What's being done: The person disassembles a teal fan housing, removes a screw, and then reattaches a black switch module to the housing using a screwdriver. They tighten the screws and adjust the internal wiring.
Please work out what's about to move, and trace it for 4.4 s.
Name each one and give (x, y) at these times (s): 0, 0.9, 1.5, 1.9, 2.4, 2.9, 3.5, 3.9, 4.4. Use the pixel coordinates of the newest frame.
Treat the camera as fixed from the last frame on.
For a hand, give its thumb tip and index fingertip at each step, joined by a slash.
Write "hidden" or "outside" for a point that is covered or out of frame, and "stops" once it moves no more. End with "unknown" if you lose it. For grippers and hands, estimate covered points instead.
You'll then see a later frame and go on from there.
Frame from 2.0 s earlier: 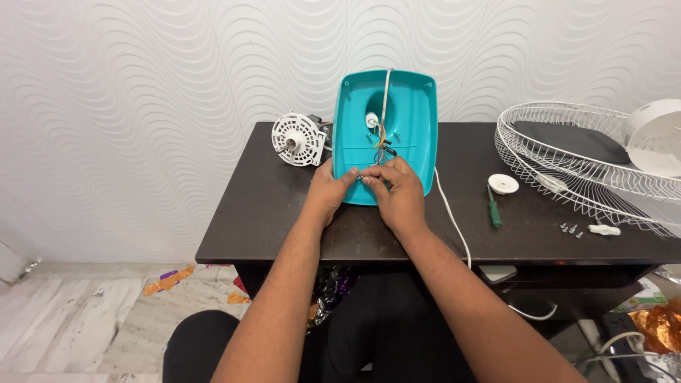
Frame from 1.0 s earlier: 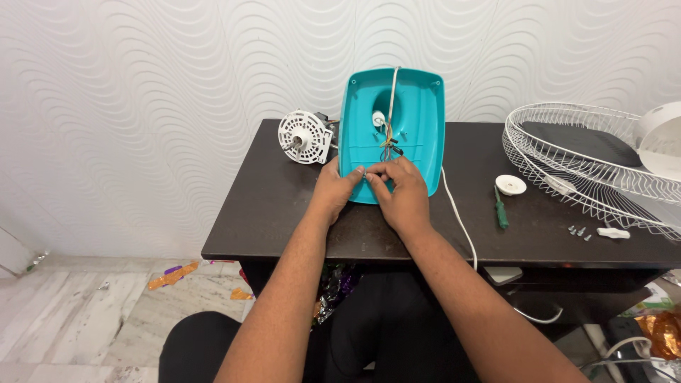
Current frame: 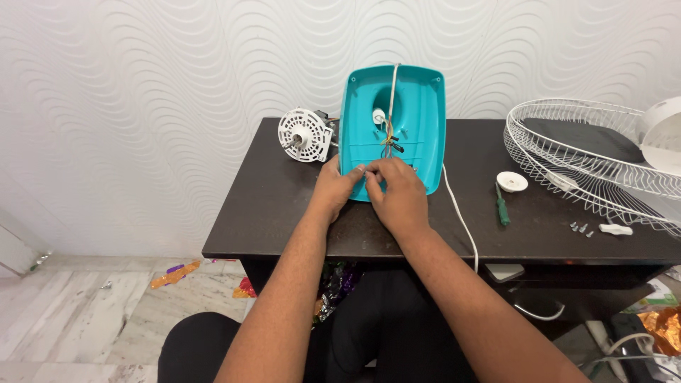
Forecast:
teal fan housing: (393, 130) (393, 129) (392, 127) (393, 128) (394, 125) (393, 129) (393, 162) (395, 146) (397, 122)
right hand: (368, 176)/(371, 171) (366, 178)/(371, 174) (368, 177)/(371, 172) (363, 177)/(367, 173) (364, 175)/(367, 169) (366, 172)/(370, 172) (366, 171)/(370, 168) (364, 168)/(372, 165) (370, 161)/(380, 168)

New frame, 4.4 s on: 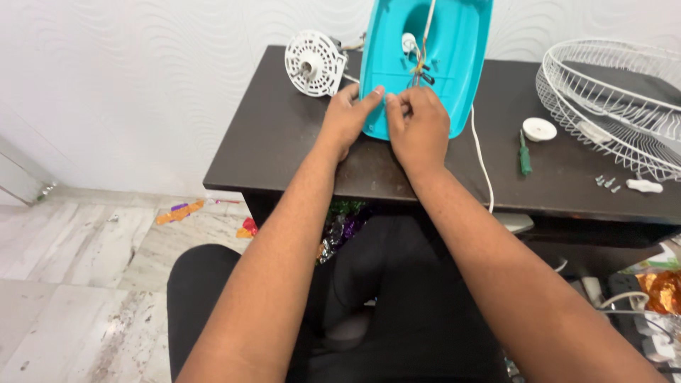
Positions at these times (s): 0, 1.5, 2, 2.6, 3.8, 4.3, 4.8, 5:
teal fan housing: (424, 57) (414, 67) (419, 63) (417, 64) (420, 89) (418, 72) (421, 61) (422, 60)
left hand: (379, 93)/(379, 97) (360, 93)/(365, 68) (362, 92)/(367, 84) (362, 94)/(367, 89) (362, 92)/(366, 86) (361, 87)/(369, 74) (364, 88)/(375, 66) (363, 89)/(373, 67)
right hand: (390, 99)/(400, 108) (382, 122)/(390, 111) (383, 120)/(392, 112) (387, 119)/(401, 116) (390, 121)/(394, 115) stops

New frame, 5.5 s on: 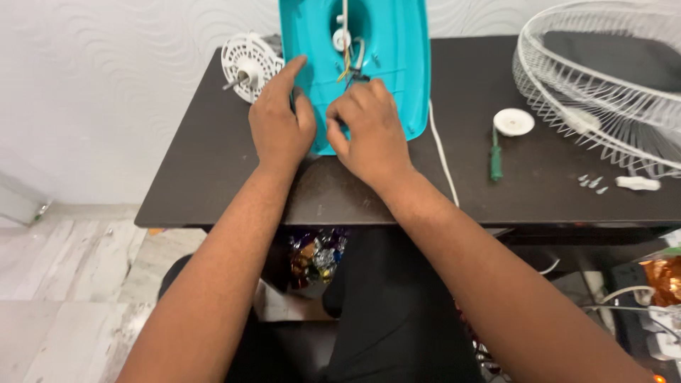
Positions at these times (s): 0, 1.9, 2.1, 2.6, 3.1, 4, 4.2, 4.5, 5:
teal fan housing: (358, 59) (368, 114) (366, 108) (362, 73) (360, 53) (368, 43) (367, 51) (363, 51) (368, 61)
green-handled screwdriver: (495, 155) (495, 155) (495, 155) (495, 155) (495, 155) (524, 126) (462, 111) (453, 123) (437, 125)
left hand: (296, 92)/(301, 56) (320, 92)/(312, 96) (316, 89)/(305, 98) (329, 107)/(330, 101) (329, 111)/(326, 90) (343, 105)/(341, 88) (342, 98)/(346, 82) (335, 102)/(349, 80) (336, 115)/(351, 93)
right hand: (331, 122)/(335, 117) (347, 120)/(353, 119) (342, 121)/(347, 118) (340, 115)/(349, 111) (342, 121)/(348, 115) (515, 139)/(528, 145) (468, 124)/(473, 112) (440, 113)/(448, 116) (433, 114)/(435, 115)

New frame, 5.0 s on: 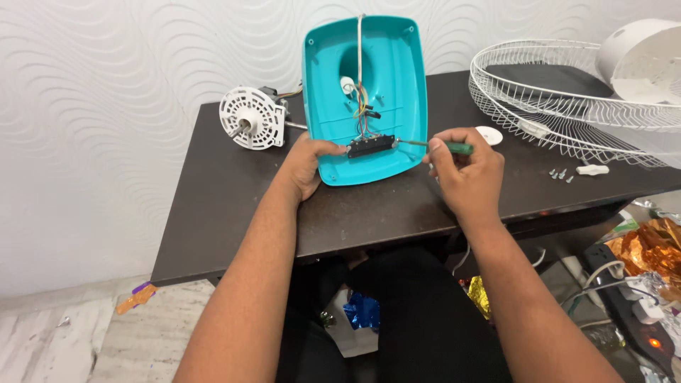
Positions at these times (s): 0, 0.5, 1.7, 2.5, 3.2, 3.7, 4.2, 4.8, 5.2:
green-handled screwdriver: (438, 146) (437, 145) (433, 157) (433, 158) (432, 157) (430, 158) (416, 147) (414, 145) (421, 147)
left hand: (342, 149)/(350, 129) (341, 145)/(350, 127) (347, 143)/(354, 128) (346, 152)/(355, 134) (334, 156)/(342, 137) (338, 133)/(353, 132) (332, 118)/(350, 121) (338, 153)/(351, 139) (338, 154)/(351, 139)
right hand: (434, 137)/(435, 138) (432, 145)/(435, 140) (428, 157)/(435, 150) (429, 159)/(435, 154) (426, 158)/(432, 152) (422, 162)/(427, 153) (419, 155)/(428, 155) (430, 157)/(423, 147) (425, 141)/(420, 154)

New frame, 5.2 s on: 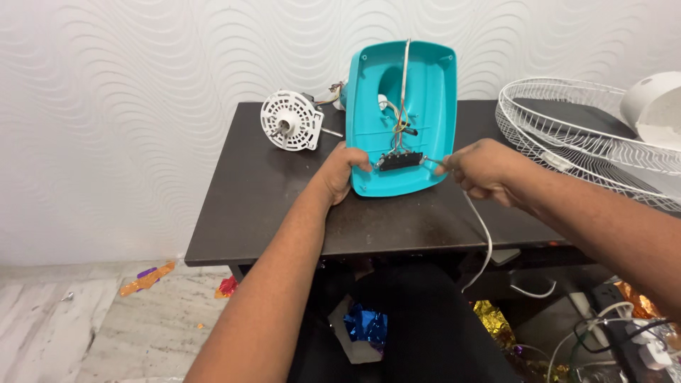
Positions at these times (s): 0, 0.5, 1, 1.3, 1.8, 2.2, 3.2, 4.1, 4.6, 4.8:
green-handled screwdriver: (443, 164) (442, 158) (442, 162) (439, 152) (408, 168) (412, 168) (402, 183) (412, 176) (393, 164) (391, 170)
left hand: (365, 162)/(378, 149) (364, 162)/(379, 150) (362, 167)/(380, 148) (370, 159)/(381, 145) (373, 150)/(383, 143) (373, 140)/(385, 139) stops
right hand: (447, 158)/(442, 170) (444, 167)/(450, 161) (445, 162)/(447, 174) (441, 149)/(441, 165) (403, 169)/(408, 162) (410, 165)/(413, 158) (394, 186)/(390, 176) (396, 168)/(410, 177) (390, 164)/(408, 167) (388, 172)/(405, 157)

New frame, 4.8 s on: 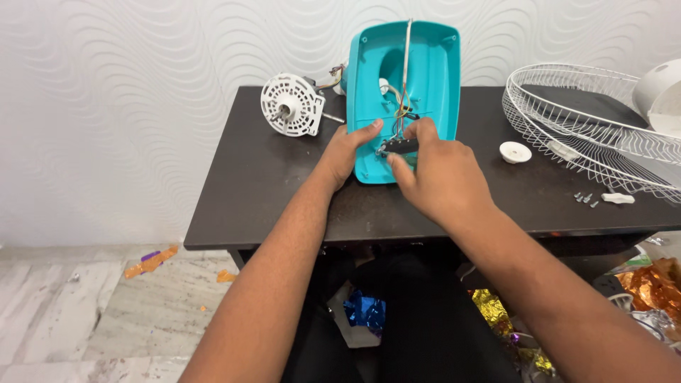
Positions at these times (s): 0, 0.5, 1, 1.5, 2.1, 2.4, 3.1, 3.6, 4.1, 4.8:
green-handled screwdriver: (400, 156) (399, 155) hidden hidden hidden (392, 155) (393, 152) (397, 154) (401, 155) (483, 155)
left hand: (378, 122)/(387, 123) (378, 122)/(389, 126) (376, 120)/(387, 126) (374, 118)/(382, 127) (376, 120)/(382, 133) (375, 123)/(380, 131) (376, 120)/(384, 134) (375, 121)/(381, 131) (376, 118)/(380, 128) (378, 117)/(370, 125)
right hand: (396, 158)/(414, 143) (397, 161)/(408, 146) (388, 154)/(406, 149) (394, 156)/(406, 159) (409, 181)/(410, 173) (403, 170)/(405, 173) (408, 169)/(410, 172) (407, 169)/(411, 169) (407, 156)/(411, 168) (476, 169)/(474, 165)

